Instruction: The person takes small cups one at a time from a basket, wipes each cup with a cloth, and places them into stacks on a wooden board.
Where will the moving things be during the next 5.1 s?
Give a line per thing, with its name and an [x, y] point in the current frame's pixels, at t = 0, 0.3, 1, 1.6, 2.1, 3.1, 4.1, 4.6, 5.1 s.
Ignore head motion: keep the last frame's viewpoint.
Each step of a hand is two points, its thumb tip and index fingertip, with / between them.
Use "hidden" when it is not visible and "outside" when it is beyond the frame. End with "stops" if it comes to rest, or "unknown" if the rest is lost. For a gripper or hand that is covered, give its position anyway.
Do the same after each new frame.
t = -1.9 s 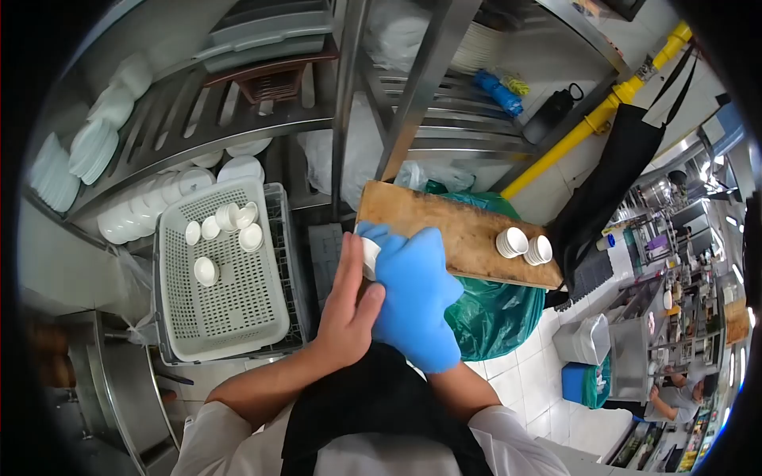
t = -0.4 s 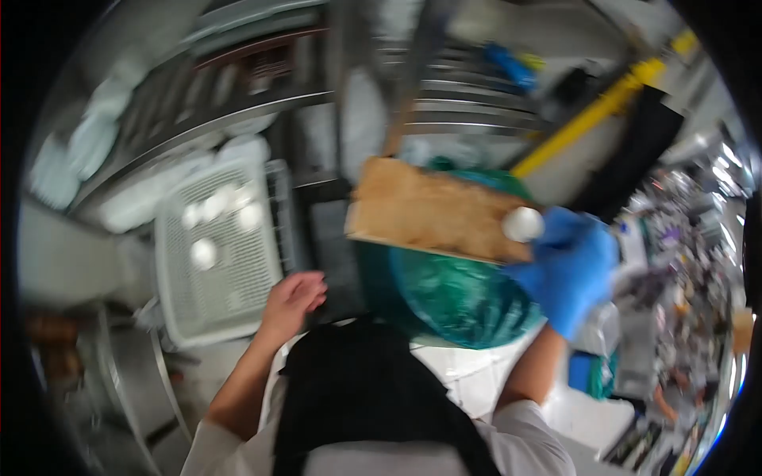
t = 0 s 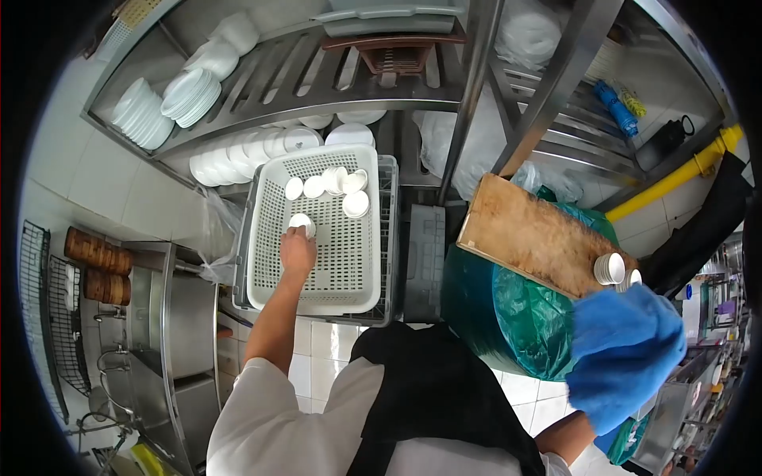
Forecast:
blue cloth: [625, 351] [550, 347] [506, 325] [480, 279] [482, 293] [578, 283] [533, 335] [524, 344] [520, 322]
small white cup: [301, 225] [303, 229] [326, 249] [374, 245] [442, 240] hidden [579, 256] stops
small white cup: hidden hidden [306, 235] [306, 235] [306, 235] [306, 235] [306, 235] [308, 236] [336, 236]
left hand: [309, 237]/[304, 231] [312, 241]/[307, 238] [312, 242]/[319, 243] [435, 270]/[442, 266] [439, 256]/[431, 222] [434, 290]/[438, 293] [308, 251]/[306, 247] [299, 235]/[301, 237] [321, 235]/[324, 236]
right hand: [655, 325]/[644, 308] [591, 308]/[569, 295] [494, 295]/[500, 269] [447, 268]/[459, 247] [455, 274]/[463, 248] [570, 278]/[577, 273] [537, 325]/[550, 324] [494, 324]/[496, 318] [560, 279]/[524, 270]

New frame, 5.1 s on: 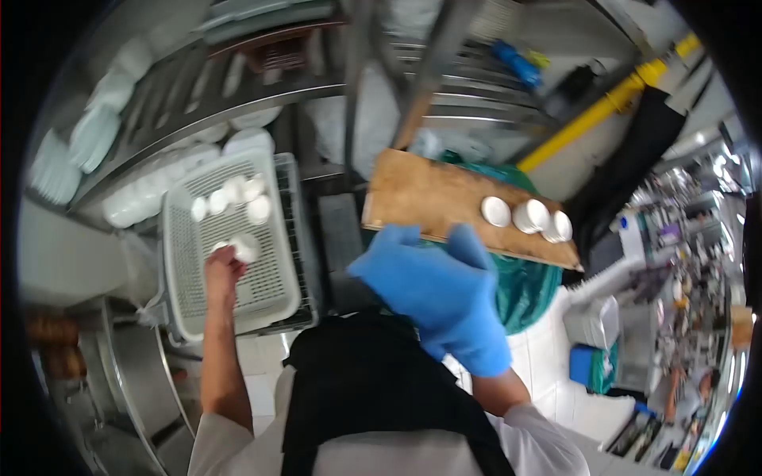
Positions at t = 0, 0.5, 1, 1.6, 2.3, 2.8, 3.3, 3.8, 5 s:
blue cloth: [438, 292] [434, 298] [411, 271] [423, 275] [503, 278] [512, 252] [546, 279] [473, 291] [462, 298]
small white cup: [244, 248] [252, 255] [294, 245] [370, 228] hidden hidden [496, 210] stops
left hand: [231, 251]/[234, 251] [236, 248]/[237, 249] [369, 265]/[374, 263] [373, 248]/[355, 210] [359, 269]/[371, 285] [337, 283]/[341, 286] [233, 275]/[227, 270] [233, 272]/[233, 268] [223, 260]/[224, 261]
right hand: [471, 238]/[429, 237] [406, 288]/[394, 262] [377, 257]/[378, 229] [392, 254]/[395, 232] [489, 259]/[491, 247] [507, 237]/[504, 233] [539, 250]/[536, 249] [494, 230]/[488, 233] [431, 291]/[443, 269]

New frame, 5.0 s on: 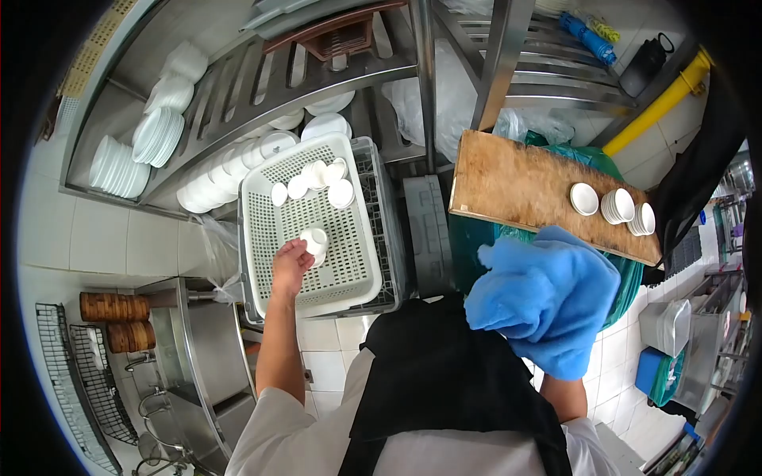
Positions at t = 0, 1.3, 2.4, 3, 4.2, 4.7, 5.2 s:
blue cloth: [545, 297] [501, 248] [605, 253] [624, 259] [516, 304] [496, 275] [490, 265]
small white cup: [313, 240] [452, 224] hidden [583, 197] stops
small white cup: [318, 258] [318, 258] [318, 258] [318, 258] [321, 246] [359, 230] [436, 279]
left hand: [303, 243]/[304, 244] [471, 272]/[443, 218] [438, 257]/[445, 262] [372, 264]/[371, 259] [311, 245]/[315, 247] [339, 230]/[349, 229] [425, 254]/[434, 250]
right hand: [514, 287]/[528, 265] [475, 225]/[482, 209] [589, 224]/[596, 219] [612, 229]/[621, 216] [477, 292]/[490, 264] [460, 270]/[466, 233] [455, 255]/[465, 246]

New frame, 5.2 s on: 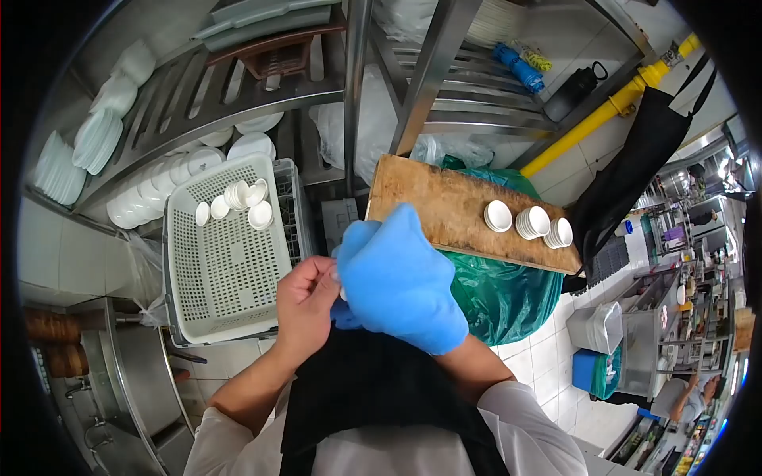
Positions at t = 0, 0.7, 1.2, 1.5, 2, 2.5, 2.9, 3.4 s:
blue cloth: [399, 280] [392, 306] [412, 295] [513, 336] [556, 378] [561, 363] [553, 344] [532, 282]
small white cup: [343, 292] [328, 258] [343, 245] [418, 231] [504, 218] [512, 224] stops
left hand: [337, 272]/[345, 268] [328, 262]/[338, 238] [340, 235]/[357, 242] [414, 216]/[412, 218] [500, 203]/[490, 199] [498, 235]/[505, 203] stops
right hand: [364, 272]/[374, 262] [364, 288]/[361, 273] [368, 280]/[381, 266] [501, 314]/[520, 299] [538, 362]/[552, 350] [546, 354]/[557, 343] [539, 338]/[547, 327] [534, 257]/[534, 249]

